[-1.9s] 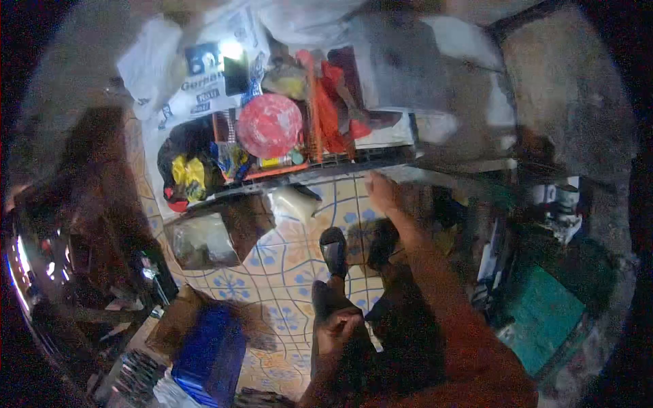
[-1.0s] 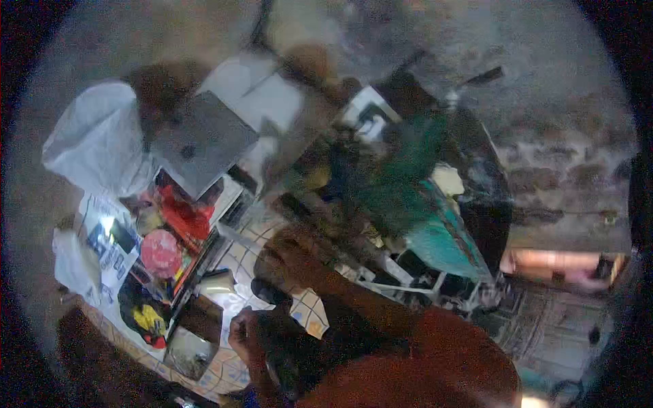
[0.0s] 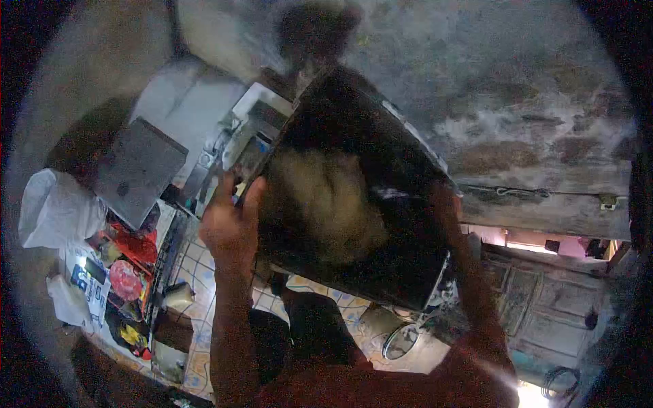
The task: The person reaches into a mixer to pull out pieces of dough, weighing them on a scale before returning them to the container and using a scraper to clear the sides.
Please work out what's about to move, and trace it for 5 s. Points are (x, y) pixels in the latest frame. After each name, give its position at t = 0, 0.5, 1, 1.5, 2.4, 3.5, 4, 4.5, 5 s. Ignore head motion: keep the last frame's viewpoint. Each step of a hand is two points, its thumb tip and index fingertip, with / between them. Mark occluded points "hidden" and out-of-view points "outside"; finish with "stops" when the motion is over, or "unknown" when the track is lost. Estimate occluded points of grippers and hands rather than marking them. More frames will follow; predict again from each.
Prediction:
right hand: (430, 195)/(434, 187) (415, 188)/(419, 181) (416, 181)/(419, 173) (403, 142)/(406, 132) (371, 129)/(375, 112) (399, 159)/(402, 154) (431, 188)/(436, 185) (436, 205)/(439, 197) (442, 207)/(445, 204)

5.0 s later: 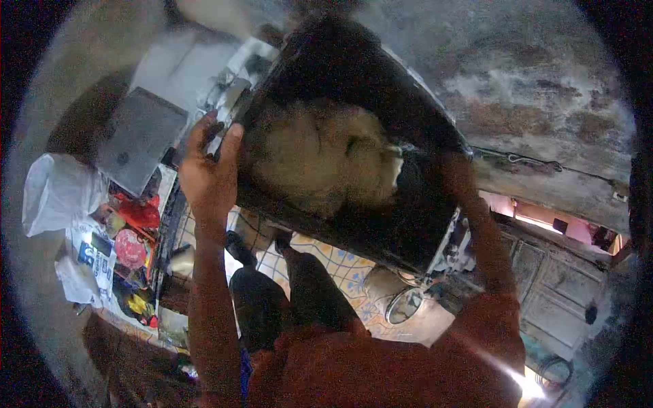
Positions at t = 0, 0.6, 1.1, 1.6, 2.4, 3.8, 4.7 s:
metal dough scraper: hidden hidden hidden (473, 177) (465, 169) (453, 167) (446, 187)
green metal mixer tub with dark interior: (345, 153) (345, 149) (354, 141) (344, 135) (351, 119) stops
right hand: (449, 164)/(453, 161) (439, 140)/(446, 134) (449, 154)/(452, 148) (486, 174)/(488, 170) (470, 155)/(473, 155) (466, 165)/(470, 166) (450, 183)/(455, 178)

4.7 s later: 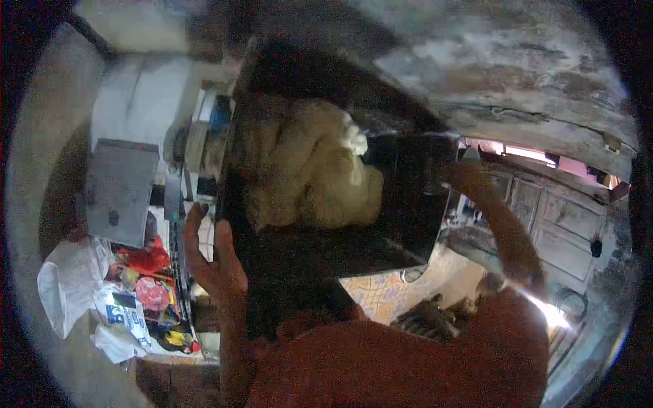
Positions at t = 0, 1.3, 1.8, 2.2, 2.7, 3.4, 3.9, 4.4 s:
metal dough scraper: (437, 175) (441, 209) (444, 212) (430, 192) (413, 170) (435, 156) (335, 76) (250, 100)
green metal mixer tub with dark interior: (332, 168) (343, 180) (340, 180) (336, 175) (330, 173) (353, 184) (349, 194) (345, 203)
left hand: (222, 223)/(199, 209) (226, 220)/(203, 206) (225, 224)/(199, 209) (228, 225)/(203, 208) (221, 226)/(195, 209) (222, 225)/(195, 209) (217, 227)/(196, 216) (218, 231)/(197, 223)
right hand: (440, 172)/(444, 165) (454, 220)/(458, 216) (457, 224)/(461, 222) (419, 207)/(422, 205) (423, 149)/(425, 144) (461, 179)/(462, 170) (393, 101)/(379, 84) (288, 81)/(286, 76)

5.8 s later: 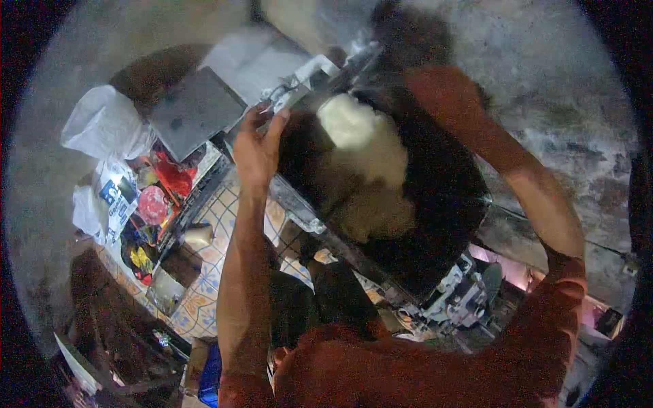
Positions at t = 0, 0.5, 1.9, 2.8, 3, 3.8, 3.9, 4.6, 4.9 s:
metal dough scraper: (386, 87) (388, 87) (457, 178) hidden hidden (385, 239) (420, 252) (427, 284) (428, 285)
green metal mixer tub with dark interior: (380, 182) (386, 177) (376, 140) (391, 157) (390, 151) (388, 150) (388, 150) (381, 147) (383, 149)
left hand: (285, 114)/(267, 110) (284, 111)/(265, 106) (285, 118)/(279, 111) stops
right hand: (413, 87)/(412, 78) (417, 102)/(420, 99) (466, 201)/(473, 198) (410, 265)/(411, 266) (414, 282)/(418, 281) (395, 250)/(399, 243) (427, 270)/(434, 273) (436, 297)/(439, 293) (430, 298)/(435, 296)

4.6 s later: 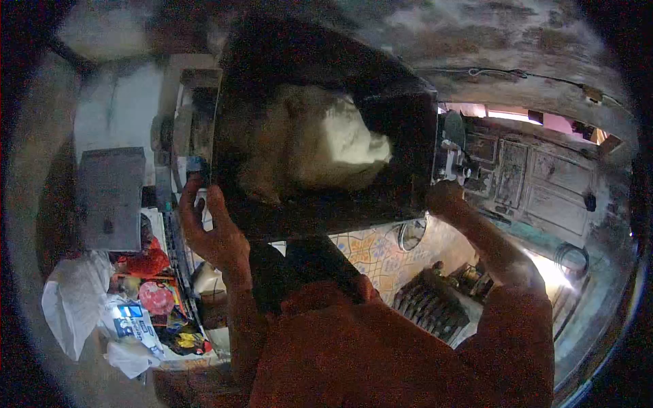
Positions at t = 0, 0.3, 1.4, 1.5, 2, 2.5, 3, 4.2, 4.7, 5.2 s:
metal dough scraper: (418, 194) (420, 194) hidden hidden (391, 201) (370, 219) (417, 210) (396, 195) (386, 230) (234, 259)
green metal mixer tub with dark interior: (321, 138) (323, 138) (322, 133) (322, 131) (322, 131) (320, 129) (322, 131) (323, 128) (323, 121) (308, 124)
left hand: (210, 188)/(193, 180) (214, 189)/(195, 181) (210, 190)/(195, 183) (211, 188)/(195, 181) (210, 188)/(197, 179) (214, 189)/(199, 178) (215, 189)/(198, 178) (213, 191)/(198, 177) (210, 215)/(190, 191) (271, 308)/(257, 296)
right hand: (433, 201)/(433, 194) (428, 205)/(430, 199) (392, 200)/(389, 195) (390, 190)/(388, 186) (409, 215)/(408, 203) (392, 239)/(394, 230) (427, 255)/(427, 241) (401, 232)/(400, 218) (394, 264)/(395, 266) (252, 278)/(253, 274)

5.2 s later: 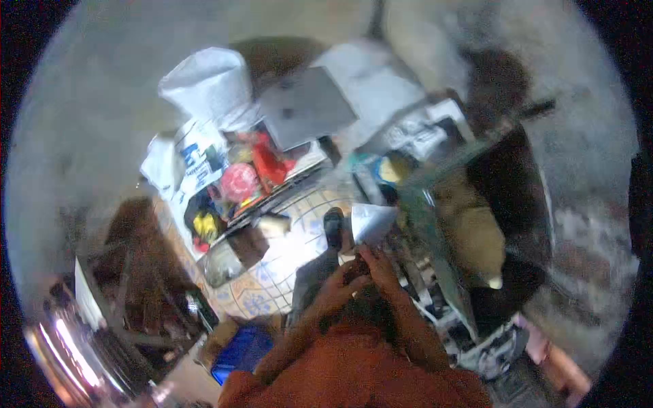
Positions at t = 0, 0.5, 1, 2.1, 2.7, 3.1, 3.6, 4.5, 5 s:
metal dough scraper: (370, 224) (282, 175) (282, 165) hidden hidden hidden hidden hidden hidden
left hand: (362, 269)/(357, 256) (289, 189)/(296, 194) (288, 184)/(283, 184) (460, 168)/(438, 150) (463, 168)/(441, 153) (456, 166)/(439, 153) (454, 166)/(438, 151) (459, 167)/(443, 154) (464, 168)/(447, 159)
right hand: (366, 246)/(360, 249) (350, 225)/(353, 226) (348, 230)/(352, 229) (513, 306)/(512, 303) (496, 261)/(501, 252) (480, 268)/(491, 256) (507, 271)/(507, 267) (524, 254)/(528, 239) (468, 247)/(468, 228)

